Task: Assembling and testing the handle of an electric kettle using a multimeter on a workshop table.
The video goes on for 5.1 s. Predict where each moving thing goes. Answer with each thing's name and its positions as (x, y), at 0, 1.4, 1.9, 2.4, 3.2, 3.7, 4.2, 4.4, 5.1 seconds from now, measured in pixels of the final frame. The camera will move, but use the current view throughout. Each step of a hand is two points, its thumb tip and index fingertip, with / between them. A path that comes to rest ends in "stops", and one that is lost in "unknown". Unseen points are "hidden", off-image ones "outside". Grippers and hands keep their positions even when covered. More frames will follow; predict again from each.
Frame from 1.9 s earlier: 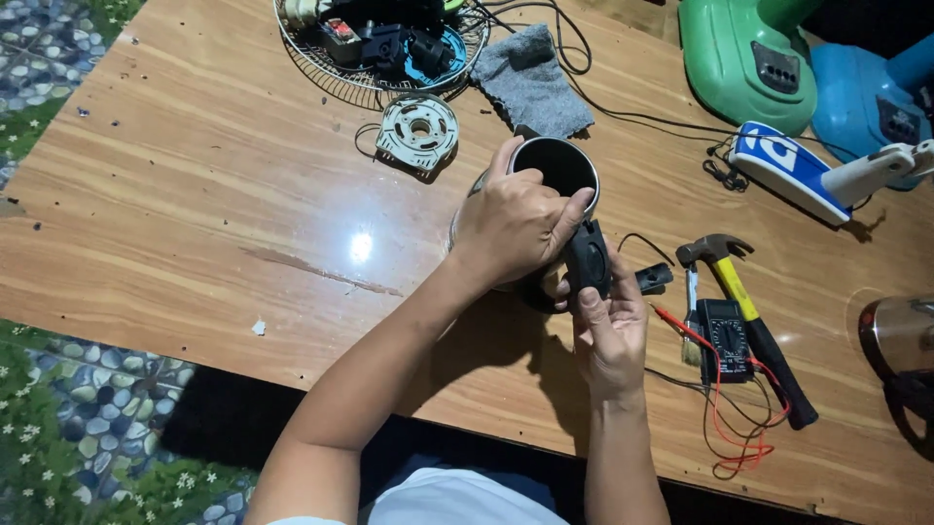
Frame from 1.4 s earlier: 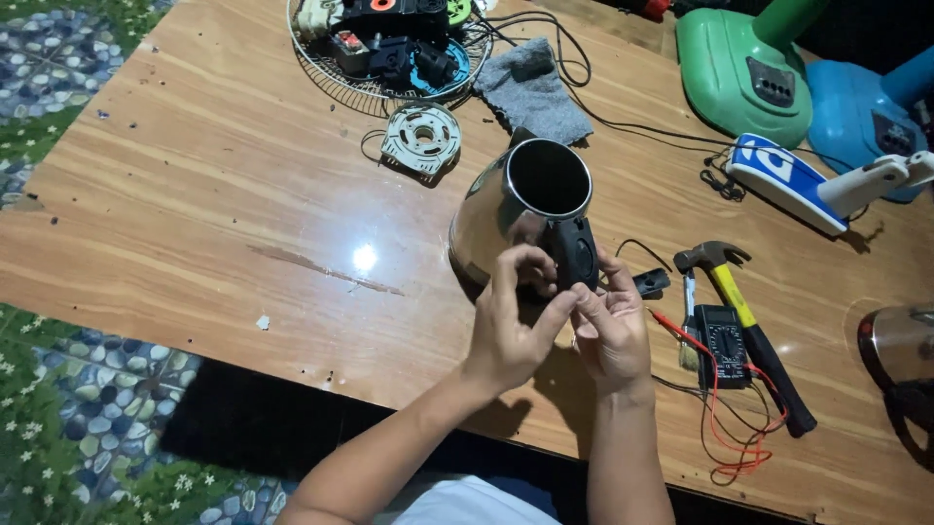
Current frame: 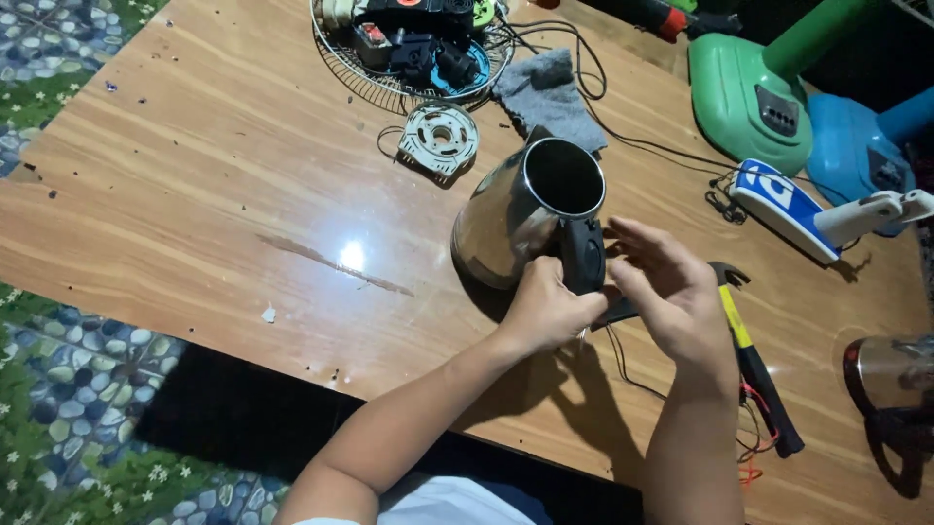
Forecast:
left hand: (613, 294)/(604, 296) (586, 272)/(575, 312) (589, 294)/(576, 311) (597, 302)/(572, 309) (592, 300)/(577, 306) (577, 293)/(564, 312) (585, 286)/(571, 307) (575, 302)/(562, 317) (613, 284)/(567, 316)
right hand: (615, 268)/(619, 215) (569, 253)/(592, 226) (554, 261)/(583, 227) (561, 265)/(588, 241) (557, 251)/(578, 232) (558, 247)/(584, 225) (560, 262)/(586, 225) (577, 251)/(588, 225) (630, 172)/(623, 123)

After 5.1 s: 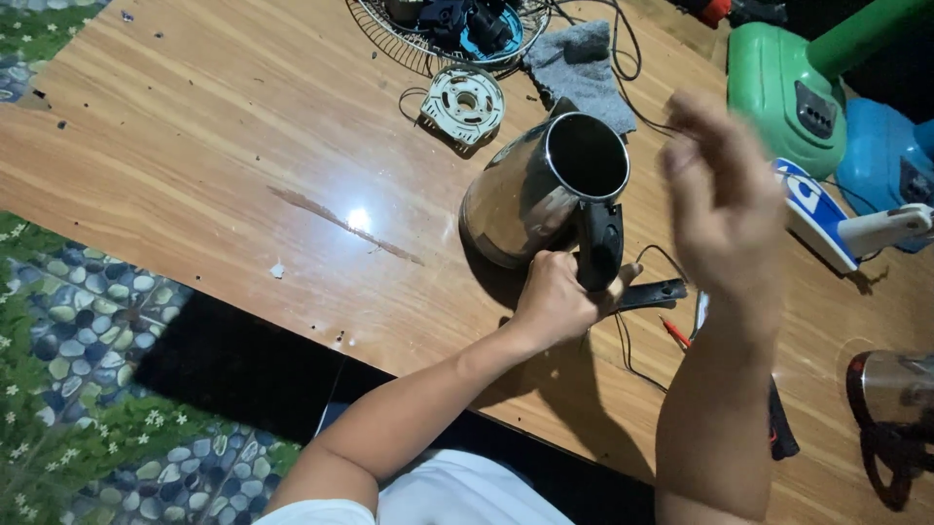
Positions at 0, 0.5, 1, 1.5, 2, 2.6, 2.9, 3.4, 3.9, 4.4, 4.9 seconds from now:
black plastic handle cover: (601, 244) (601, 244) (601, 244) (593, 242) (598, 244) (601, 246) (599, 250) (622, 253) (656, 276) (613, 323) (613, 323)
left hand: (636, 272)/(584, 300) (629, 285)/(564, 305) (591, 286)/(581, 295) (595, 274)/(585, 291) (601, 272)/(587, 298) (587, 289)/(577, 302) (606, 297)/(582, 302) (596, 288)/(563, 306) (614, 261)/(586, 309) (613, 275)/(581, 308) (602, 286)/(575, 309)
right hand: (677, 150)/(676, 96) (582, 102)/(580, 63) (599, 245)/(607, 217) (592, 266)/(601, 240) (579, 265)/(622, 231) (578, 252)/(626, 222) (580, 250)/(623, 227) (604, 254)/(645, 230) (634, 272)/(661, 263) (604, 283)/(639, 216) (616, 270)/(608, 228)

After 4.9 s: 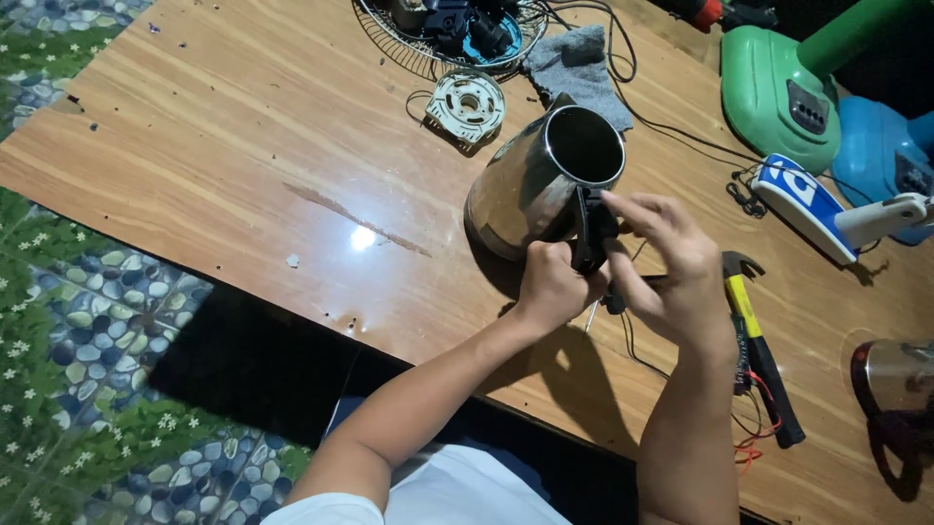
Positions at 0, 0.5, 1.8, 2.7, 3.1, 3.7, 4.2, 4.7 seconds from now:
left hand: (603, 264)/(577, 286) (599, 262)/(568, 281) (604, 247)/(579, 283) (599, 260)/(569, 283) (606, 259)/(570, 284) (602, 260)/(566, 282) (609, 246)/(578, 280) (611, 240)/(581, 280)
right hand: (614, 241)/(606, 199) (615, 227)/(621, 196) (602, 261)/(602, 248) (602, 241)/(598, 225) (606, 237)/(601, 225) (604, 233)/(602, 221) (627, 244)/(635, 220) (607, 293)/(620, 269)

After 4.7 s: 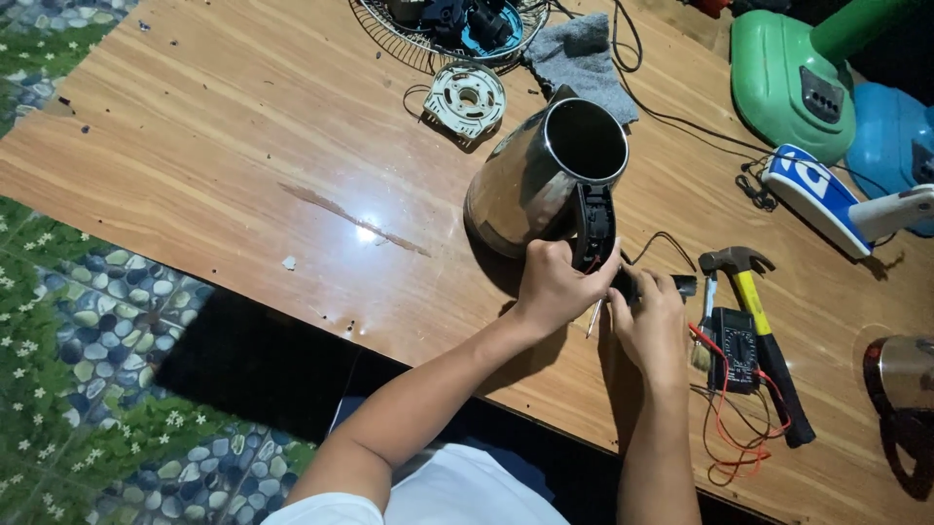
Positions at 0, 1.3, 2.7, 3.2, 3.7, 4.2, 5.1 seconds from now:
black plastic handle cover: (625, 284) (602, 227) (667, 226) (666, 287) hidden hidden hidden
small black oval switch button: hidden hidden hidden (601, 278) (614, 268) (660, 229) (605, 213)
left hand: (617, 240)/(586, 282) (591, 267)/(557, 284) (604, 291)/(591, 273) (569, 290)/(559, 255) (526, 291)/(520, 280) (515, 290)/(507, 279) (533, 265)/(535, 272)
right hand: (613, 293)/(627, 268) (591, 251)/(626, 230) (634, 255)/(695, 232) (660, 299)/(686, 287) (604, 274)/(609, 259) (635, 247)/(671, 212) (599, 221)/(616, 228)

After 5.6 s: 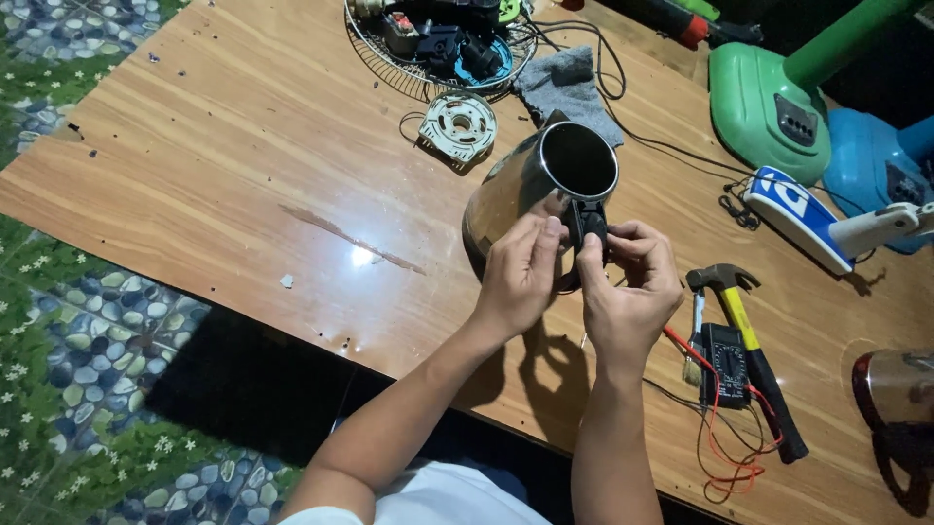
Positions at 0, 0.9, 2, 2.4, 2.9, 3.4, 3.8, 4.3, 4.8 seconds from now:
black plastic handle cover: hidden hidden hidden (647, 311) (674, 290) (626, 246) (606, 232) (600, 223) (599, 222)
left hand: (553, 221)/(567, 238) (600, 198)/(615, 255) (571, 182)/(597, 212) (484, 246)/(552, 263) (387, 266)/(433, 281) (399, 278)/(443, 299) (393, 278)/(437, 302) stops
right hand: (592, 234)/(606, 241) (611, 235)/(621, 238) (627, 259)/(656, 234) (625, 320)/(654, 303) (666, 301)/(702, 288) (613, 265)/(654, 242) (593, 248)/(632, 227) (586, 236)/(619, 216) (583, 236)/(623, 208)

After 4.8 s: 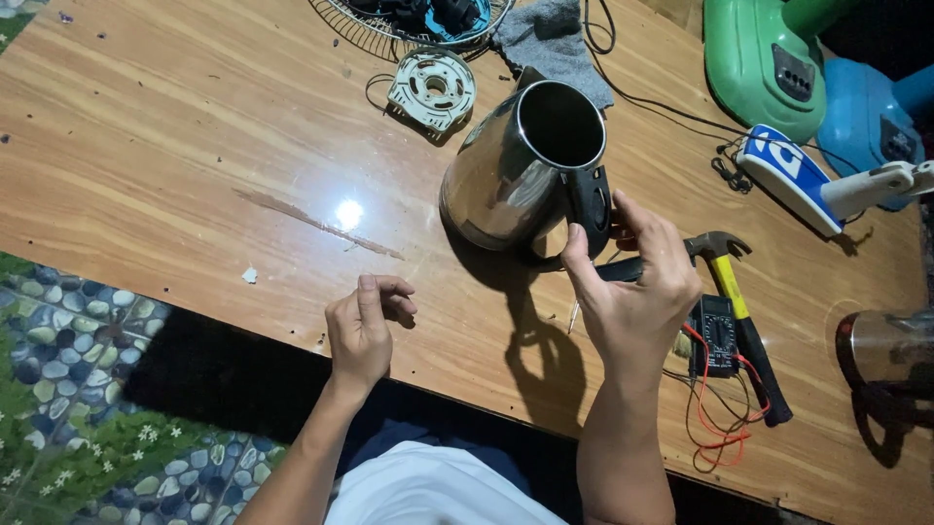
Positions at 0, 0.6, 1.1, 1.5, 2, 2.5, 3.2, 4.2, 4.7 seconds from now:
left hand: (362, 276)/(412, 295) (362, 277)/(410, 298) (362, 276)/(411, 297) (364, 275)/(411, 296) (466, 298)/(485, 281) (623, 206)/(627, 244) (662, 242)/(640, 240) (644, 229)/(641, 209) (644, 245)/(628, 216)
right hand: (572, 226)/(616, 195) (581, 226)/(621, 189) (579, 223)/(621, 187) (578, 226)/(618, 191) (579, 222)/(619, 187) (587, 222)/(618, 189) (580, 233)/(618, 197) (608, 232)/(631, 199) (591, 234)/(622, 200)

